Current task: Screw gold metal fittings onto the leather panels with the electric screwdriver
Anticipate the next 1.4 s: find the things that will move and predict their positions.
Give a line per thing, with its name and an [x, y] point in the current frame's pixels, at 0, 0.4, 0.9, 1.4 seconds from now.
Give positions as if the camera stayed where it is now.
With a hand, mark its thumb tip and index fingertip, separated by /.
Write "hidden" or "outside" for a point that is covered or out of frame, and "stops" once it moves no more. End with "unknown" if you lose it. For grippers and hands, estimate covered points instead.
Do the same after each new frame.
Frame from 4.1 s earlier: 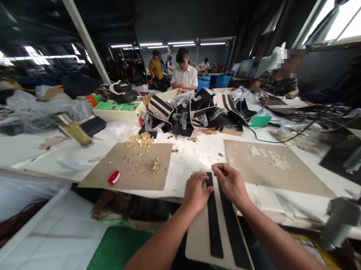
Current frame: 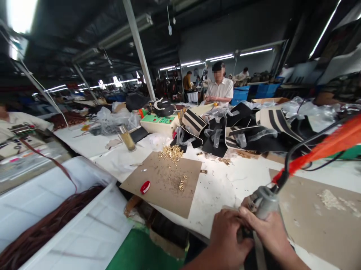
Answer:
beige leather panel with black stripes: [248, 255] outside outside [262, 245]
grey electric screwdriver: [264, 206] outside outside outside
left hand: [252, 246]/[252, 223] [250, 239]/[251, 228] [222, 255]/[240, 249] [251, 249]/[249, 237]
right hand: [238, 205]/[247, 216] [334, 257]/[330, 253] outside outside

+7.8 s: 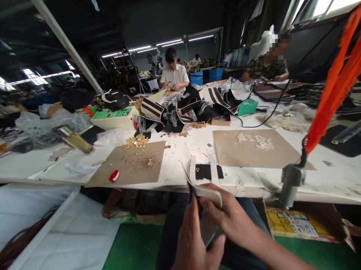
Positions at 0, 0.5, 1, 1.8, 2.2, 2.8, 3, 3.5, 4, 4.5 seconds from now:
beige leather panel with black stripes: [202, 201] [206, 216] [199, 203] [200, 195] [205, 201] [227, 225] [216, 228] [206, 204] [202, 197] [201, 196]
left hand: [217, 232]/[199, 200] [198, 182]/[195, 176] [193, 177]/[192, 176] [194, 169]/[192, 169] [200, 172]/[202, 174] [220, 184]/[218, 181] [208, 193]/[208, 190] [193, 168]/[193, 168] stops
right hand: [202, 202]/[196, 196] [206, 180]/[203, 183] [202, 175]/[204, 179] [201, 168]/[203, 173] [205, 169]/[206, 174] [230, 181]/[226, 184] [216, 189]/[214, 190] [202, 168]/[204, 171] stops

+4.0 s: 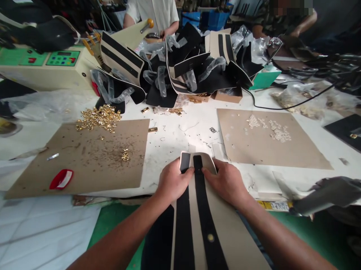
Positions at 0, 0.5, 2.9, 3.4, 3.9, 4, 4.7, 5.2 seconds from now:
beige leather panel with black stripes: [210, 219] [207, 217] hidden hidden [205, 204] [203, 208] [210, 224] [208, 198]
grey electric screwdriver: [326, 196] [326, 196] [326, 196] [326, 196] [326, 196] [326, 196] [263, 142] [291, 176]
right hand: [205, 167]/[210, 173] [205, 168]/[207, 170] [96, 158]/[94, 149] [110, 172]/[111, 171] outside [336, 213]/[331, 202] [240, 149]/[232, 142] [287, 173]/[281, 181]

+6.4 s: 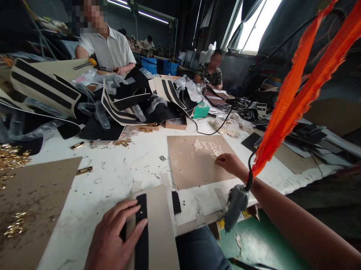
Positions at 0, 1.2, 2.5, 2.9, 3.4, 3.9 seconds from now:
beige leather panel with black stripes: [149, 240] outside outside outside stops
left hand: [143, 220]/[139, 209] [141, 228]/[138, 220] [143, 237]/[137, 226] [144, 234]/[136, 223] [144, 233]/[138, 221] [144, 232]/[138, 220]

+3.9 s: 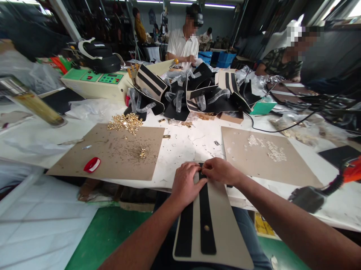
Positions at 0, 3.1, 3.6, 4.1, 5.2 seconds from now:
beige leather panel with black stripes: [208, 221] [205, 209] [206, 203] [206, 210] [207, 206]
grey electric screwdriver: [306, 200] hidden hidden [285, 193] [285, 193]

